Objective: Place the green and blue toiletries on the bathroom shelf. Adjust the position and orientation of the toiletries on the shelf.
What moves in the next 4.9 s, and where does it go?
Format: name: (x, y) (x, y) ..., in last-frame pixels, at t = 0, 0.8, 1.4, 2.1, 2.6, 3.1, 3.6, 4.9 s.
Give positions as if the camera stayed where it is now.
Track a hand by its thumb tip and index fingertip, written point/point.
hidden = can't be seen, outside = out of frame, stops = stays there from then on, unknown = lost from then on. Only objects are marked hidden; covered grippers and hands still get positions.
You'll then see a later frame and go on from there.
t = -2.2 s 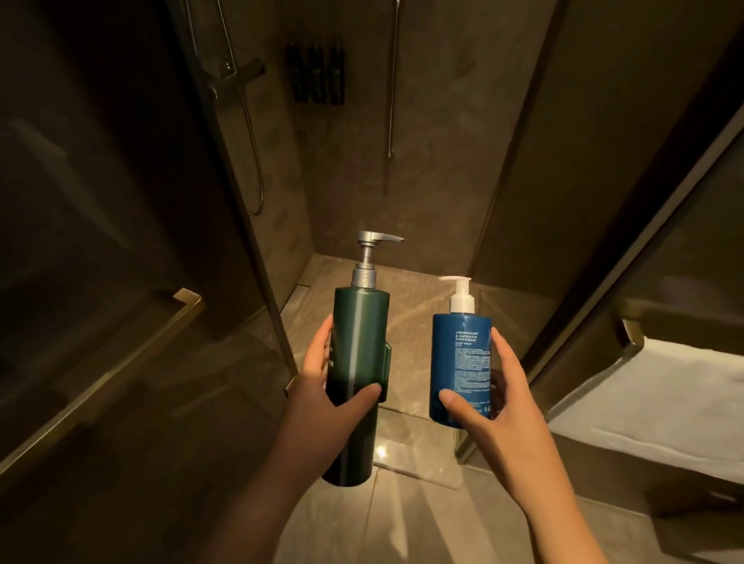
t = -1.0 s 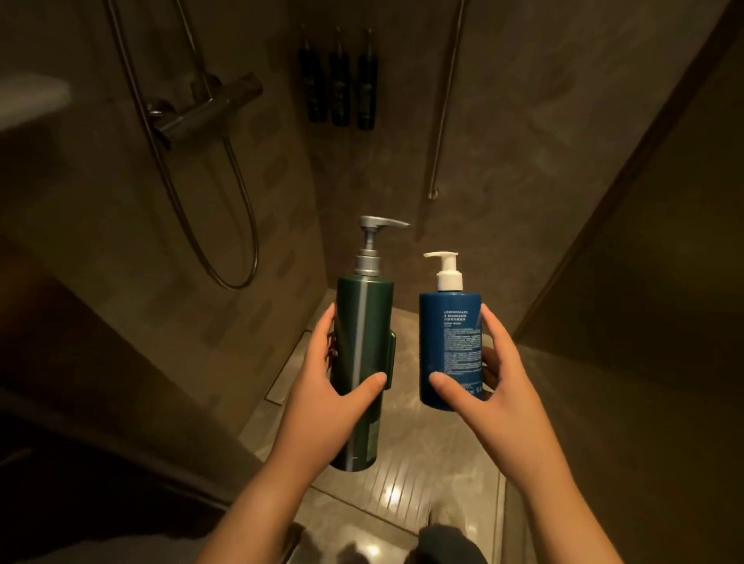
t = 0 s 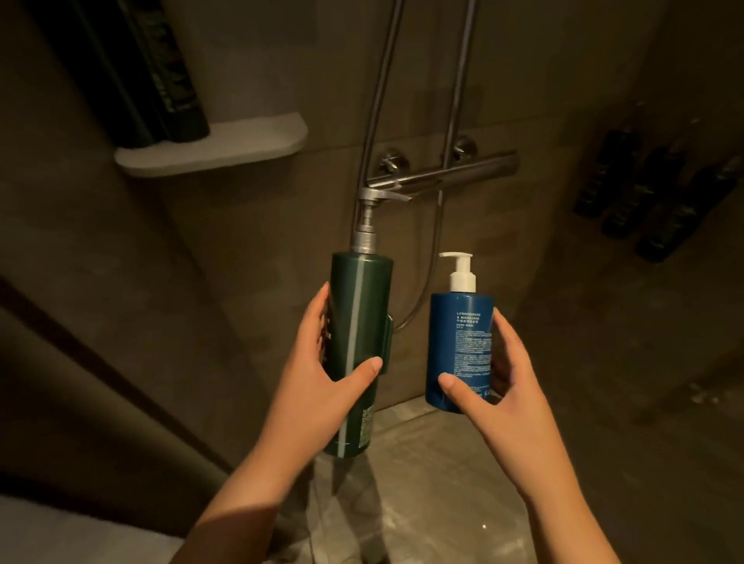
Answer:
green body cleanser pump bottle: (357, 337) (214, 138) (197, 27) (197, 16) (207, 25) (203, 24) (208, 14) (187, 16)
blue bottle with white pump: (460, 343) (294, 125) (285, 65) (282, 74) (282, 65) (275, 79) (268, 69) (249, 54)
left hand: (381, 364)/(334, 278) (251, 172)/(166, 85) (237, 69)/outside (241, 58)/outside (250, 125)/(208, 48) (255, 135)/(238, 76) (266, 119)/(241, 68) (154, 93)/(76, 27)
right hand: (446, 383)/(499, 302) (291, 180)/(328, 91) (272, 134)/(312, 37) (272, 140)/(302, 52) (285, 128)/(300, 72) (291, 149)/(284, 107) (286, 134)/(277, 92) outside

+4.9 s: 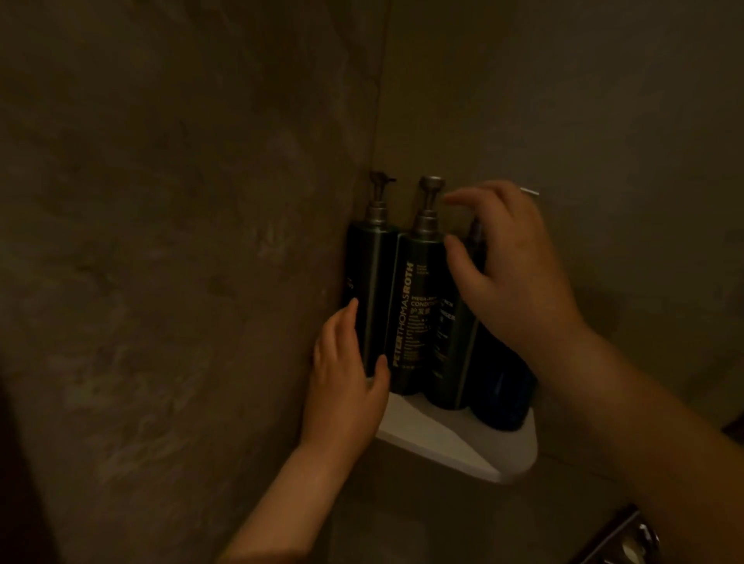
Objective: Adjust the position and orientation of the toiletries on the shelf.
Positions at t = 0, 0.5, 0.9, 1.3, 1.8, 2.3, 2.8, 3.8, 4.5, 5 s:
green shampoo pump bottle: (370, 291) (364, 289) (363, 289) (361, 293) (362, 299) (375, 313) (376, 315) (375, 312) (373, 310) (369, 310)
left hand: (385, 354)/(357, 295) (389, 361)/(349, 307) (378, 363)/(347, 311) (380, 365)/(343, 315) (385, 373)/(336, 317) (398, 377)/(337, 321) (401, 380)/(346, 321) (403, 379)/(345, 323) (399, 378)/(338, 329) (389, 381)/(335, 327)
right hand: (448, 235)/(446, 199) (380, 148)/(376, 157) (369, 167)/(365, 161) (371, 173)/(355, 171) (376, 172)/(355, 167) (391, 183)/(361, 177) (393, 174)/(372, 172) (416, 182)/(376, 169) (391, 180)/(375, 166) (390, 183)/(372, 165)

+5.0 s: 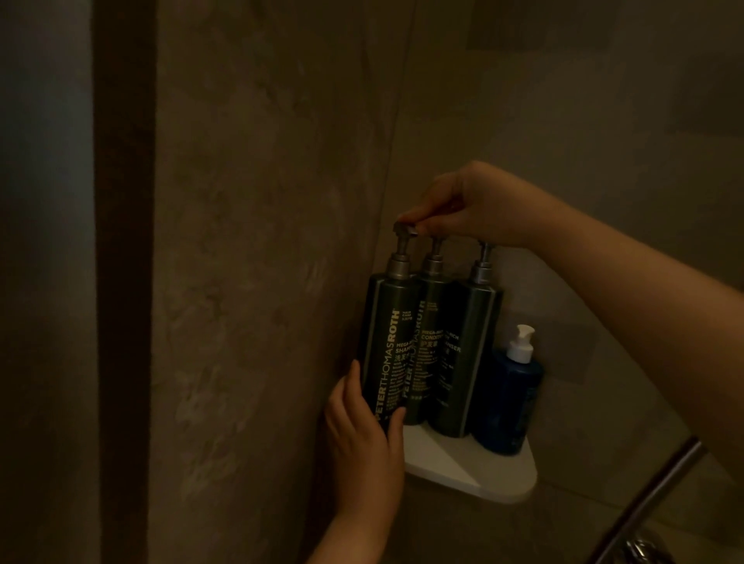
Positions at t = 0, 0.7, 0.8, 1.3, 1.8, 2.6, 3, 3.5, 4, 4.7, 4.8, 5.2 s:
green shampoo pump bottle: (388, 343) (389, 345) (387, 345) (387, 344) (385, 342) (375, 335) (376, 327) stops
green conditioner pump bottle: (427, 341) (427, 341) (427, 341) (427, 341) (427, 341) (427, 341) (427, 341) (427, 341) (427, 341) (420, 349) (420, 352) (418, 361)
left hand: (403, 411)/(355, 360) (403, 416)/(354, 366) (403, 416)/(355, 366) (402, 414)/(353, 365) (401, 417)/(351, 367) (393, 441)/(375, 391) (402, 415)/(373, 368) (406, 409)/(375, 367) (405, 414)/(376, 367) (412, 422)/(376, 370) (414, 424)/(373, 370) (425, 430)/(375, 370)
right hand: (414, 233)/(398, 218) (414, 231)/(398, 217) (412, 231)/(395, 214) (422, 235)/(398, 203) (415, 302)/(406, 282) (399, 305)/(393, 275) (393, 281)/(379, 260) (396, 274)/(377, 258) (443, 226)/(431, 204) (435, 233)/(429, 223) (435, 233)/(427, 223) (430, 233)/(422, 224)

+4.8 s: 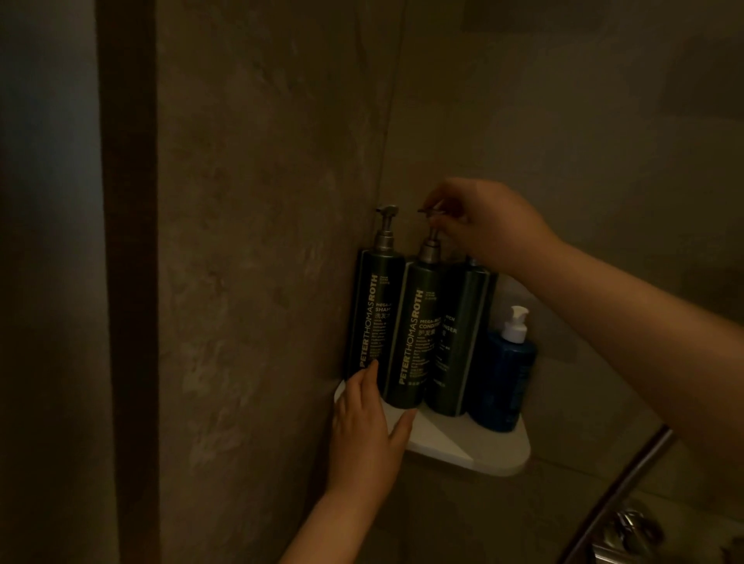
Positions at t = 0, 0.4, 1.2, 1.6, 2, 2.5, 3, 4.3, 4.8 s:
green conditioner pump bottle: (416, 323) (414, 334) stops
left hand: (412, 403)/(372, 352) (423, 408)/(374, 351) (421, 416)/(372, 359) (421, 417)/(369, 359) (419, 416)/(367, 360) (423, 419)/(369, 361) (420, 416)/(366, 361) (424, 419)/(377, 367) (412, 411)/(375, 364)
right hand: (431, 216)/(423, 206) (427, 215)/(419, 206) (433, 208)/(409, 206) (426, 207)/(416, 209) (432, 208)/(416, 207) (424, 206)/(444, 222) (453, 218)/(420, 205) (438, 222)/(425, 210) (436, 220)/(429, 209)

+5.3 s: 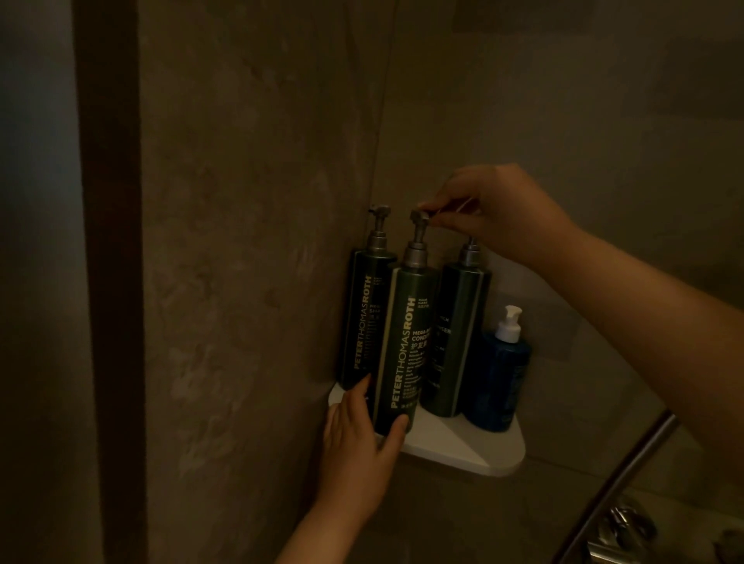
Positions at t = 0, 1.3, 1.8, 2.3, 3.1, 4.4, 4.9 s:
green conditioner pump bottle: (405, 337) (406, 338) (405, 337) (405, 334) (411, 324) stops
left hand: (406, 415)/(370, 367) (403, 419)/(371, 368) (404, 420)/(370, 365) (401, 430)/(394, 375) (419, 420)/(410, 367) (423, 420)/(415, 385) (422, 417)/(401, 369)
right hand: (431, 220)/(422, 207) (437, 222)/(433, 214) (434, 299)/(427, 271) (426, 303)/(428, 272) (425, 291)/(433, 266) (478, 217)/(462, 211) (468, 215)/(458, 207)

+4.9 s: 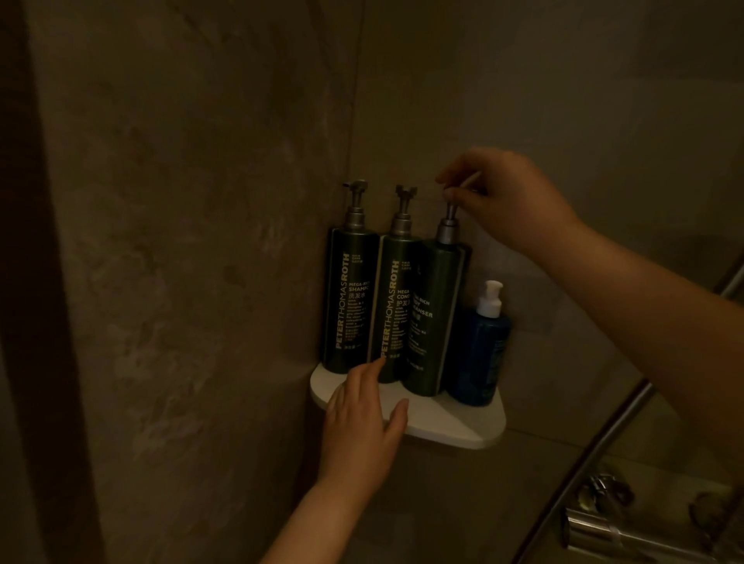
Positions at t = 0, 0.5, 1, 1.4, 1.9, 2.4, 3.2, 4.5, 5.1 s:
green body cleanser pump bottle: (436, 307) (423, 323) (418, 323) (421, 321) (418, 322) (415, 320) stops
left hand: (404, 395)/(383, 348) (422, 406)/(383, 345) (422, 408)/(390, 348) (427, 404)/(385, 350) (418, 389)/(385, 344) (415, 394)/(393, 355) (419, 404)/(392, 359) (414, 396)/(382, 349) (423, 395)/(382, 354)
right hand: (447, 188)/(437, 180) (434, 190)/(427, 174) (448, 181)/(436, 185) (446, 185)/(443, 188) (442, 159)/(436, 176) (431, 177)/(430, 187) (466, 199)/(441, 181) (450, 197)/(433, 177) (450, 197)/(432, 177)

